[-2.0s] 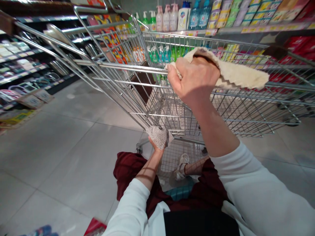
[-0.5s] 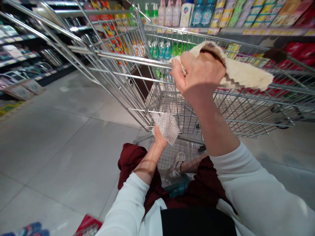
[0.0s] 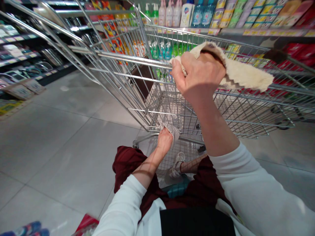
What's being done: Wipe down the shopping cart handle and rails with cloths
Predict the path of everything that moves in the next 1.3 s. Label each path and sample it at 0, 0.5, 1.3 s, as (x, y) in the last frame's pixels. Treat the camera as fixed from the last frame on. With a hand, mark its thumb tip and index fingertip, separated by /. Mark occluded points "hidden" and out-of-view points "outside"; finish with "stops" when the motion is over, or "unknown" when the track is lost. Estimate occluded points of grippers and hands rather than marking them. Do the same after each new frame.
left hand: (168, 134)/(170, 133) (173, 127)/(175, 119) (178, 127)/(180, 122)

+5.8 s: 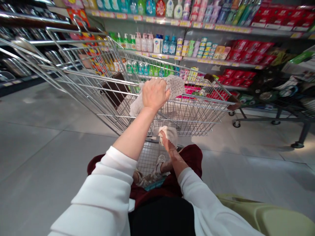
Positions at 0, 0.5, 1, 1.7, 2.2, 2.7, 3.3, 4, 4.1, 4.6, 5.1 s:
cream cleaning cloth: hidden (171, 125) (172, 129) (173, 134) (176, 127) (176, 133) (179, 133) (185, 133) (184, 134) (189, 127) (191, 130)
metal wire shopping cart: (143, 102) (143, 100) (144, 101) (146, 98) (147, 96) (146, 96) (147, 97) (147, 98) (147, 97) (150, 99) (152, 99)
left hand: (167, 88)/(166, 89) (165, 88)/(164, 90) (164, 90)/(163, 91) (164, 90)/(162, 91) (164, 90)/(162, 92) (163, 90)/(162, 92) (163, 90)/(162, 90) (163, 91)/(162, 90) (163, 90)/(162, 90) (163, 90)/(161, 90) (163, 91)/(159, 91)

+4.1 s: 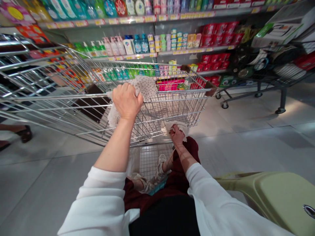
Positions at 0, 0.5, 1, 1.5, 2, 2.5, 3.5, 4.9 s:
grey dotted mesh cloth: (136, 91) (136, 91) (136, 91) (153, 94) (172, 96) (168, 98) stops
cream cleaning cloth: (176, 129) (178, 122) (180, 124) (180, 126) (177, 130) (180, 131) (193, 124) (192, 128)
metal wire shopping cart: (124, 105) (128, 106) (130, 105) (126, 104) (126, 104) (124, 104) (124, 103) (121, 108)
left hand: (138, 94)/(138, 94) (138, 94)/(137, 94) (139, 95)/(135, 96) (159, 95)/(157, 95) (177, 100)/(173, 96) (170, 101)/(168, 100) stops
right hand: (172, 130)/(172, 126) (177, 123)/(177, 121) (181, 124)/(180, 121) (179, 126)/(179, 123) (176, 131)/(175, 129) (175, 132)/(175, 129) (196, 123)/(198, 117) (198, 120)/(194, 123)

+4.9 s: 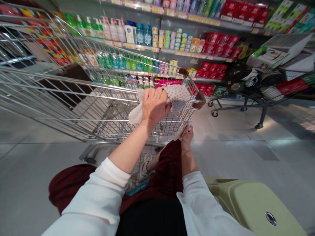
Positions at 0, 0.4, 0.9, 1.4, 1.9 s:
cream cleaning cloth: (183, 132) (190, 121) (186, 125) (196, 114) (197, 104)
metal wire shopping cart: (109, 100) (107, 100) (100, 100) (103, 100) (102, 104)
left hand: (167, 101)/(165, 100) (167, 101)/(165, 100) (167, 102)/(165, 101) (170, 103)/(166, 103) (177, 97)/(167, 100)
right hand: (189, 125)/(185, 127) (184, 121)/(184, 116) (179, 123)/(180, 119) (185, 113)/(186, 108) (190, 98)/(186, 94)

